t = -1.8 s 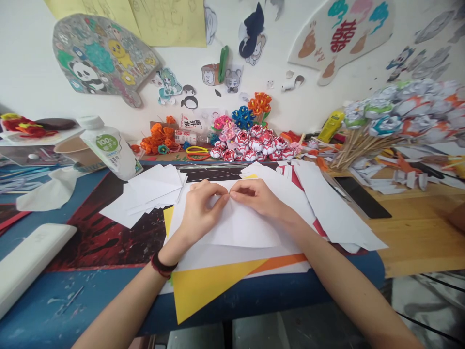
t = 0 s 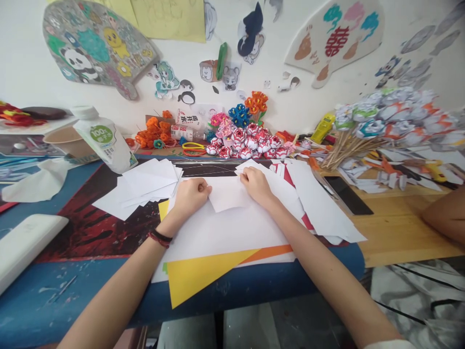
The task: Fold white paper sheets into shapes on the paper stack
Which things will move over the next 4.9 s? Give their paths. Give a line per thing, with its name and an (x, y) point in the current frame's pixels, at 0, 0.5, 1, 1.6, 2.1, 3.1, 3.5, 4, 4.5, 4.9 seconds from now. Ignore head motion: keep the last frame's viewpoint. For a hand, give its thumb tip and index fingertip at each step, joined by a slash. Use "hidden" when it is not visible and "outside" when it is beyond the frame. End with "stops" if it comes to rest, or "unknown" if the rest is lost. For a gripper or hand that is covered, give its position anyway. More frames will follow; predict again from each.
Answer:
left hand: (209, 188)/(206, 194) (213, 187)/(204, 197) (211, 189)/(202, 197) (212, 191)/(202, 199) (216, 194)/(201, 203) (216, 198)/(200, 205) (215, 199)/(201, 206) (213, 201)/(200, 208) (211, 202)/(197, 207) (210, 198)/(194, 202)

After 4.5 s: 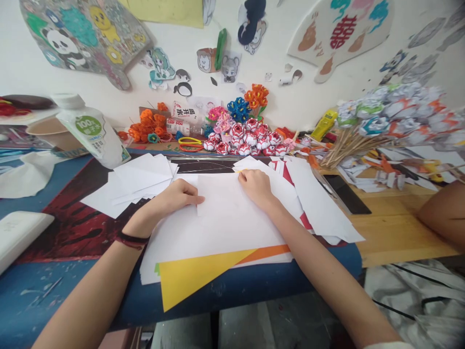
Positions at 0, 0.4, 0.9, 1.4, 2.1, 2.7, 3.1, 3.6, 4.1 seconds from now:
small white paper piece: (219, 194) (218, 192) (217, 175) (219, 180) (228, 186) (234, 201) (223, 183) (138, 171) (132, 173)
large white paper sheet: (222, 228) (222, 228) (222, 228) (222, 228) (222, 228) (222, 228) (222, 228) (220, 214) (219, 212)
left hand: (207, 200)/(192, 205) (207, 196)/(189, 200) (204, 184)/(196, 195) (207, 187)/(198, 198) (212, 191)/(199, 201) (214, 198)/(200, 205) (202, 180)/(195, 190) (168, 172)/(171, 168) (192, 182)/(188, 168)
right hand: (244, 175)/(243, 180) (246, 173)/(244, 173) (244, 181)/(245, 176) (244, 181)/(245, 175) (242, 177)/(237, 173) (240, 182)/(235, 177) (241, 170)/(234, 168) (239, 182)/(239, 174) (246, 175)/(246, 174)

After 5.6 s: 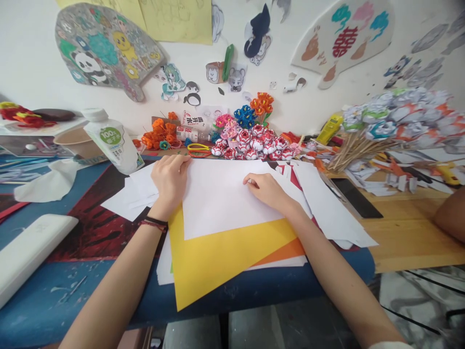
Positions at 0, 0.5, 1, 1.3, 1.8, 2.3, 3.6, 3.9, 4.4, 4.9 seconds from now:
left hand: (188, 159)/(189, 162) (183, 157)/(185, 160) (182, 159)/(183, 159) (183, 160)/(184, 160) (189, 165)/(186, 167) (212, 166)/(208, 173) (222, 203)/(235, 190) (217, 202)/(233, 191) (218, 206)/(234, 195) unknown
right hand: (252, 184)/(244, 185) (252, 181)/(246, 181) (261, 177)/(253, 176) (258, 178)/(251, 177) (240, 187)/(244, 186) (241, 182)/(244, 185) (244, 200)/(252, 204) (247, 202)/(256, 206) (250, 206)/(259, 210) (250, 207)/(260, 211)

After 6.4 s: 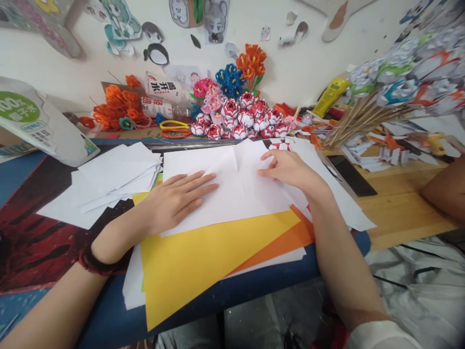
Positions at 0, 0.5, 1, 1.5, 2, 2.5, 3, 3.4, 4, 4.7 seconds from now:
right hand: (258, 173)/(262, 161) (247, 183)/(250, 180) (246, 213)/(263, 212) stops

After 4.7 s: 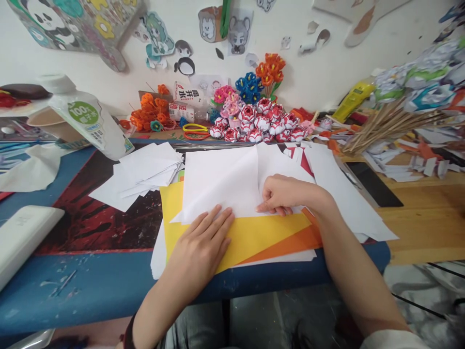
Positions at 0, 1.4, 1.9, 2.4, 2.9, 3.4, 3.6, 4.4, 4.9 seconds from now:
left hand: (227, 239)/(237, 215) (184, 244)/(173, 223) (193, 252)/(195, 234) (196, 241)/(194, 219) (192, 243)/(187, 217) stops

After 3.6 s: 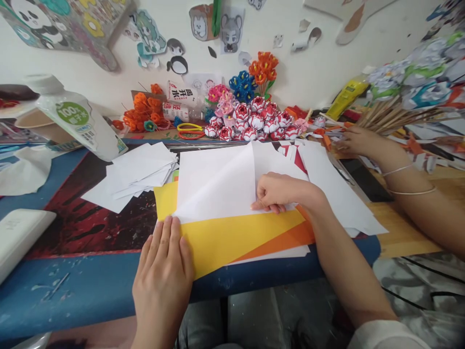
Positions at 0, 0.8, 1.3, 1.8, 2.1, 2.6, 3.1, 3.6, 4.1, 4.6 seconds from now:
left hand: (187, 244)/(181, 216) (186, 245)/(181, 217) (186, 244)/(180, 217) (189, 244)/(183, 218) (253, 239)/(250, 215) (233, 233)/(227, 210) (196, 234)/(190, 212) (177, 238)/(171, 218) (212, 245)/(217, 241) (237, 232)/(244, 212)

